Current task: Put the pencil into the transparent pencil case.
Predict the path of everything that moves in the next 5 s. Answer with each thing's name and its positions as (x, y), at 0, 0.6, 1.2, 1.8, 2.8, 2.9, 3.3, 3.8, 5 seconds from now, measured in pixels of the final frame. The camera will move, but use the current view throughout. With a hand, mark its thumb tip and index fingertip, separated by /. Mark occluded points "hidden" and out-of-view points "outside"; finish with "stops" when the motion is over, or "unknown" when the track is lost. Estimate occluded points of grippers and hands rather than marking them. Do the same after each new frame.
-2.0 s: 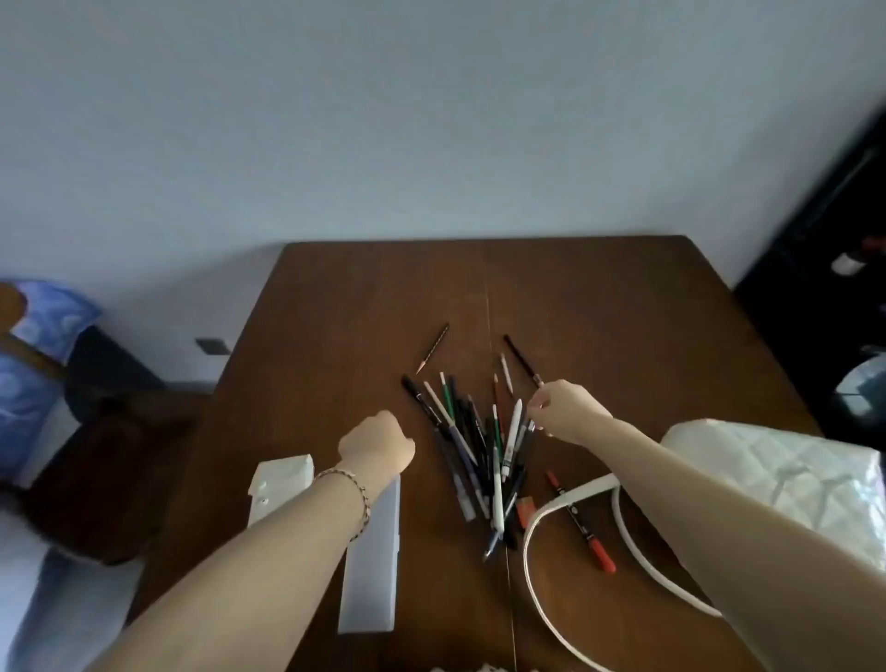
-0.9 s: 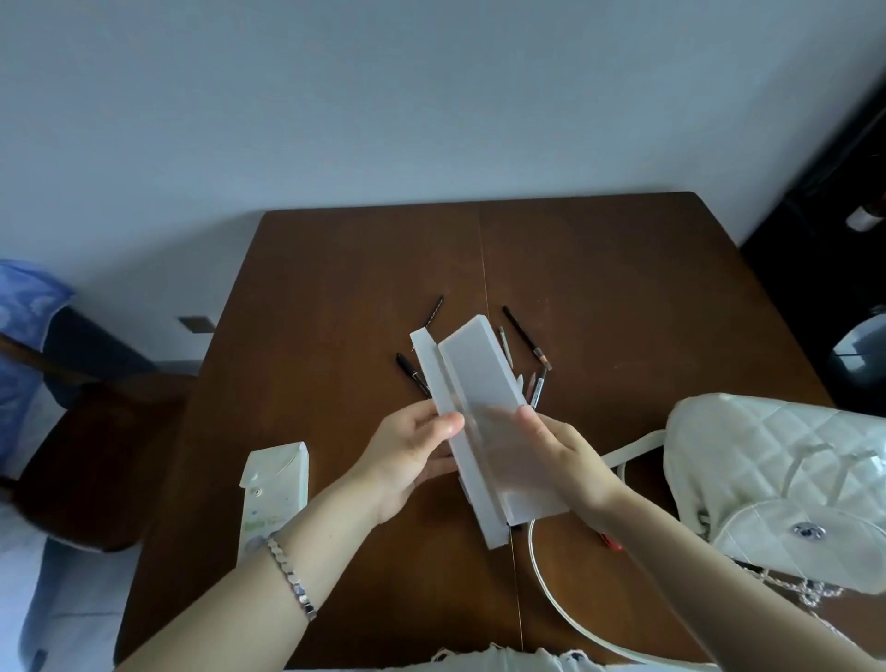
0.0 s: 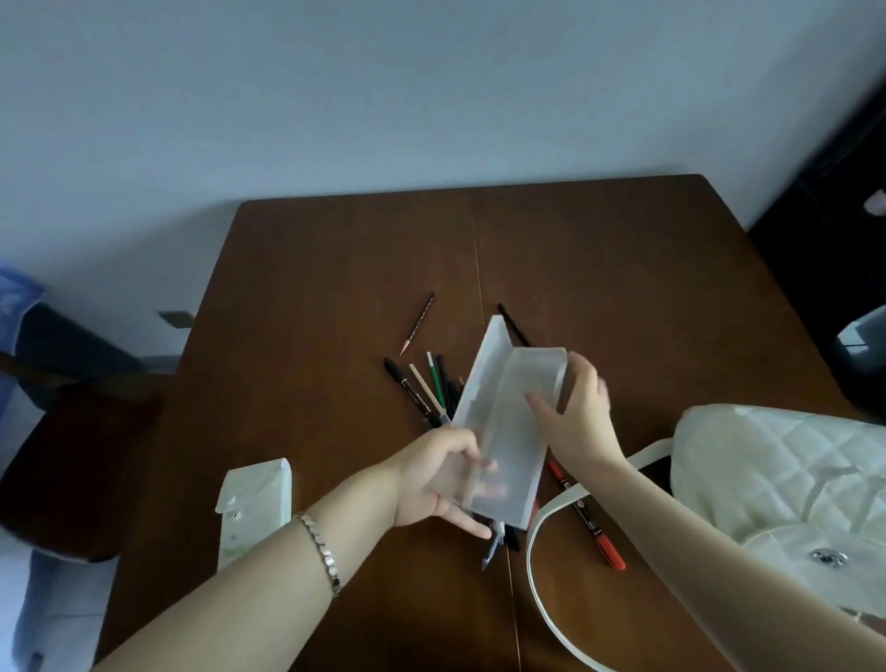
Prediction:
transparent plastic pencil case: (508, 423) (417, 292) (421, 344) (447, 381) (433, 414) (418, 411) (413, 392) (406, 385) (382, 407)
black pencil with a pale band: (511, 323) (509, 318) (498, 328) (503, 343) (434, 416) stops
short grey pencil: (501, 350) (501, 350) (500, 339) (454, 425) stops
red pencil: (491, 375) (491, 375) (491, 375) (491, 375) (491, 375) (491, 375) (490, 364) (490, 368) (467, 392)
left hand: (483, 457)/(505, 445) (424, 338)/(423, 312) (425, 374)/(425, 361) (434, 415)/(454, 391) (429, 448)/(448, 430) (416, 439)/(421, 421) (413, 421)/(412, 404) (404, 414)/(405, 401) (387, 435)/(381, 423)
right hand: (530, 391)/(555, 358) (520, 333)/(530, 311) (500, 350)/(506, 343) (520, 358)/(492, 321) (494, 413)/(493, 402) (526, 411)/(522, 408) (499, 396)/(493, 383) (491, 390)/(496, 403) (466, 409)/(475, 420)

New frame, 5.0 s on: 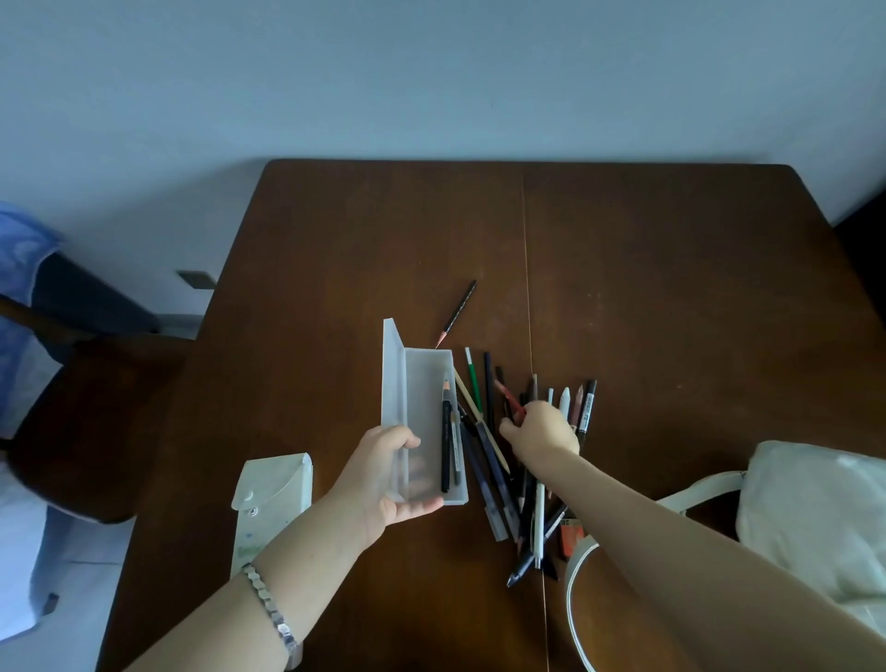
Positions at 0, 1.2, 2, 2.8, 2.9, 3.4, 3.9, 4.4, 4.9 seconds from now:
transparent plastic pencil case: (424, 421) (472, 444) (412, 406) (439, 430) (451, 434) (458, 437) (481, 438) (470, 440) (421, 417)
red pencil: (511, 400) (513, 444) (461, 461) stops
pair of long black pencils: hidden hidden (545, 416) (601, 375) (596, 373) (546, 428) (491, 448) (468, 450) (419, 418)
left hand: (424, 449)/(418, 434) (476, 489)/(479, 470) (413, 434)/(406, 417) (440, 461)/(430, 441) (452, 465)/(445, 441) (462, 466)/(448, 446) (492, 468)/(498, 456) (471, 460)/(464, 449) (425, 437)/(415, 419)
right hand: (506, 417)/(516, 431) (480, 459)/(474, 453) (553, 419)/(557, 421) (609, 337)/(600, 346) (598, 346)/(589, 351) (563, 434)/(539, 411) (525, 492)/(488, 466) (464, 542)/(448, 439) (430, 488)/(422, 425)

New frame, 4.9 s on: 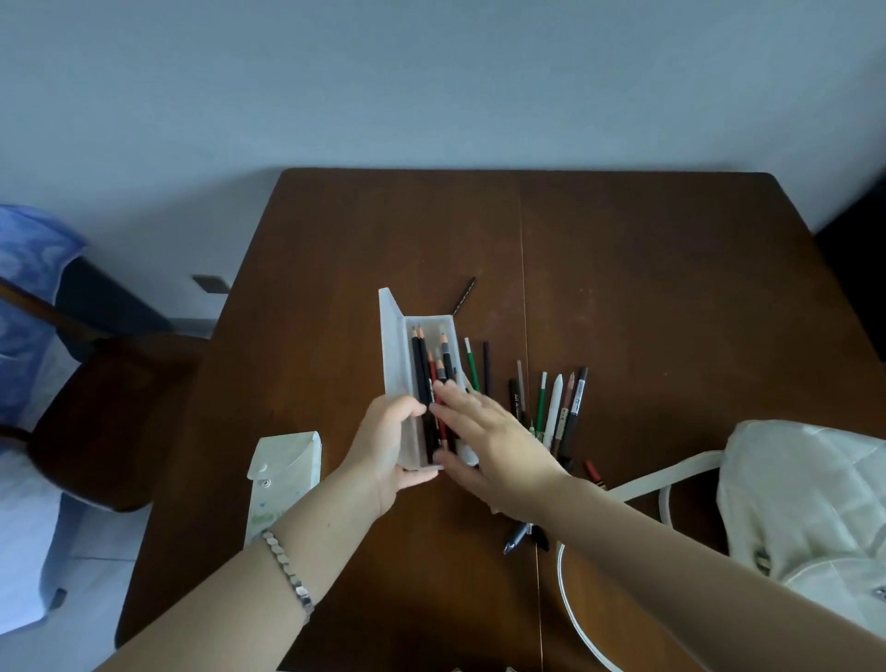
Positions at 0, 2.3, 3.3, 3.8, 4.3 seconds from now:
transparent plastic pencil case: (424, 388) (430, 403) (392, 382) (376, 369) (388, 353)
pair of long black pencils: (422, 388) (386, 394) stops
green pencil: (472, 364) (439, 405) (388, 383) stops
dark blue pencil: (486, 367) (476, 400) (395, 371) stops
natural wood pencil: (497, 427) (497, 427) (497, 427) (462, 351) (469, 306)
left hand: (427, 405)/(418, 392) (423, 416)/(426, 412) (390, 402)/(384, 392) (377, 385)/(369, 383) (376, 373)/(370, 374)
right hand: (431, 449)/(425, 395) (452, 419)/(430, 402) (474, 388)/(474, 379) (460, 344)/(461, 345) (460, 317)/(452, 304)

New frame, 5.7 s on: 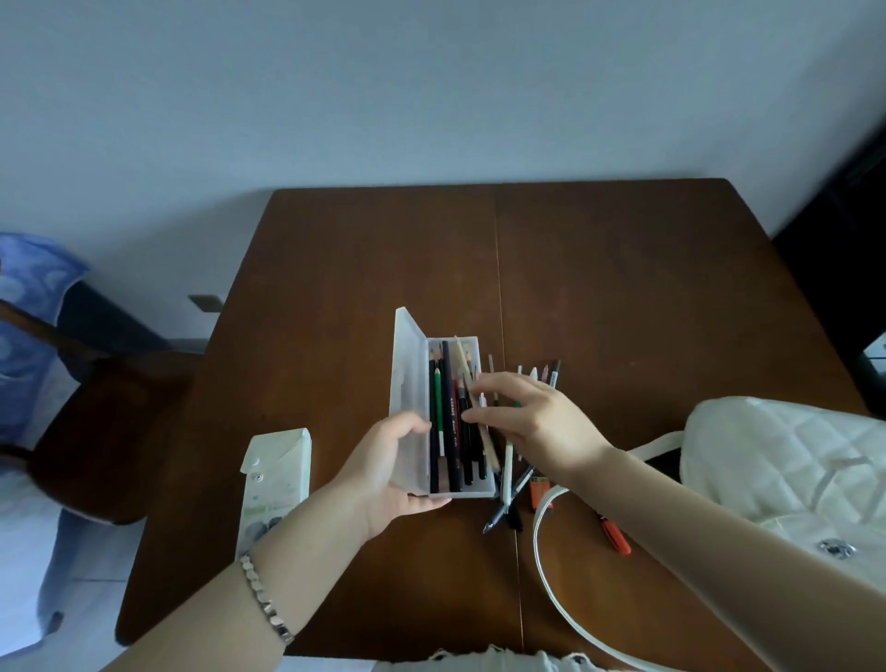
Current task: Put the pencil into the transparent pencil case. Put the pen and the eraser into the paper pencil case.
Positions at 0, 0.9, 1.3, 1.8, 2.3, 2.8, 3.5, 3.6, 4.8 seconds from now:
transparent plastic pencil case: (442, 412) (415, 400) (381, 391) (397, 436) (407, 407) (364, 423) (367, 414) stops
printed paper pencil case: (273, 499) (273, 499) (273, 499) (273, 499) (273, 499) (273, 499) (322, 466) (382, 446) (408, 485)
natural wood pencil: (476, 405) (434, 389) (402, 391) (402, 391) (402, 391) hidden hidden hidden hidden
left hand: (437, 429)/(430, 421) (417, 420)/(413, 407) (406, 443)/(378, 411) (416, 466)/(374, 427) (430, 462)/(356, 408) (387, 456)/(328, 450) (359, 463)/(296, 450) (410, 451)/(353, 411) (414, 395)/(415, 421)
right hand: (508, 429)/(470, 417) (411, 465)/(414, 403) (440, 419)/(425, 412) (420, 419)/(402, 440) (414, 428)/(410, 428) (483, 456)/(473, 457) (493, 452)/(484, 442) (484, 420)/(494, 384) (537, 390)/(540, 388)

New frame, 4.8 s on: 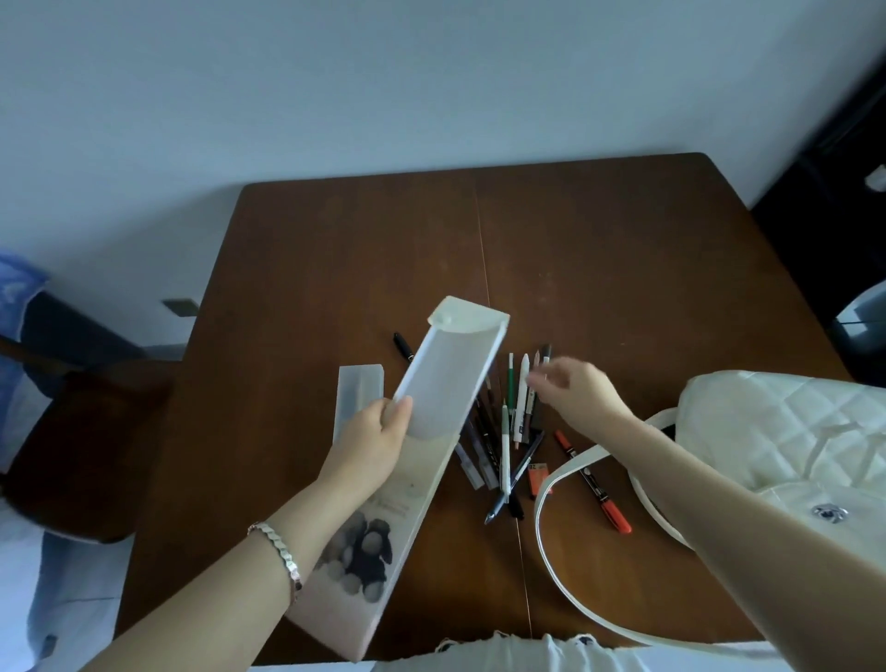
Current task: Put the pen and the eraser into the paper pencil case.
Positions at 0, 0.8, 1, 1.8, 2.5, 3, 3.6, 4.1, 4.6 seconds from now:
printed paper pencil case: (404, 478) (408, 485) (405, 491) (420, 501) (421, 470) (431, 449) (417, 426) (396, 445) (395, 465)
red and black marker: (592, 482) (563, 470) (547, 462) (463, 418) (455, 366) stops
blue pen: (514, 478) (514, 478) (502, 471) (440, 423) (472, 384) stops
left hand: (406, 389)/(408, 414) (403, 410)/(405, 433) (403, 416)/(404, 435) (420, 413)/(425, 439) (413, 392)/(416, 410) (423, 392)/(424, 416) (405, 381)/(408, 413) (383, 390)/(391, 421) (384, 406)/(391, 440)
right hand: (528, 374)/(532, 373) (534, 459)/(537, 476) (509, 450)/(522, 467) (449, 439)/(455, 439) (512, 407)/(486, 406) (553, 404)/(518, 388) (541, 411)/(527, 403) (530, 409)/(494, 394) (541, 424)/(508, 401)

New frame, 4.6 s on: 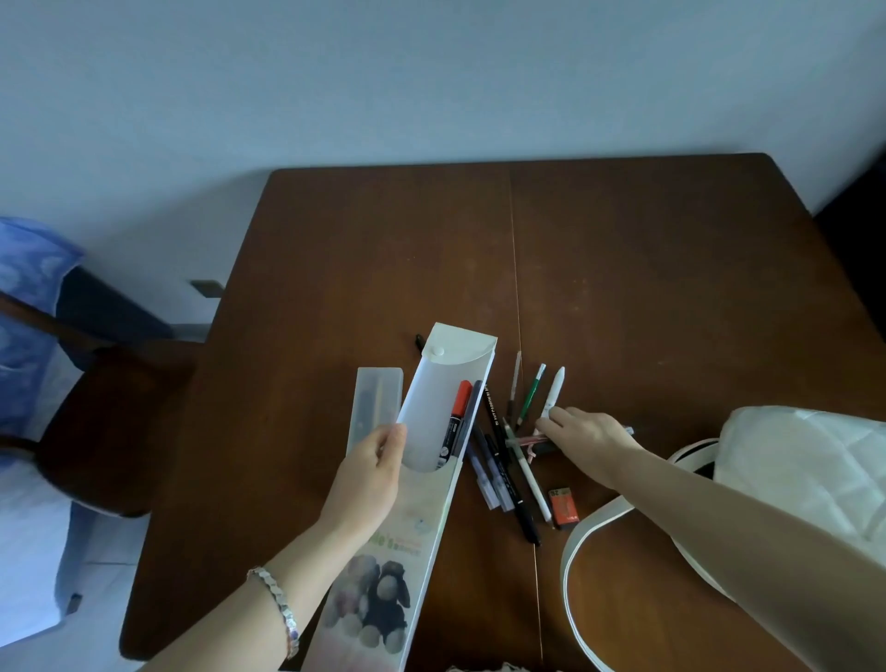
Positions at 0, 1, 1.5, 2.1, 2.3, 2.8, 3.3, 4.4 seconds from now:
printed paper pencil case: (410, 504) (452, 505) (457, 517) (411, 477) (382, 473) (376, 500) (376, 505) (401, 518)
bunch of white, pink and black pens: (556, 430) (545, 391) (510, 476) (344, 416) stops
black pen and blue capped pen pair: (507, 482) (507, 482) (507, 482) (507, 482) (507, 482) (495, 481) (491, 473) (512, 365)
left hand: (401, 421)/(407, 458) (449, 409)/(459, 448) (461, 421)/(468, 428) (397, 382)/(417, 402) (360, 385)/(373, 424) (354, 411)/(365, 439) (356, 416)/(367, 444) (399, 419)/(398, 460)
right hand: (566, 446)/(532, 418) (523, 336)/(516, 319) (503, 396)/(500, 366) (486, 364)/(473, 351) (510, 440)/(497, 434) (494, 485)/(504, 462) (487, 499)/(494, 471) (482, 359)/(482, 366)

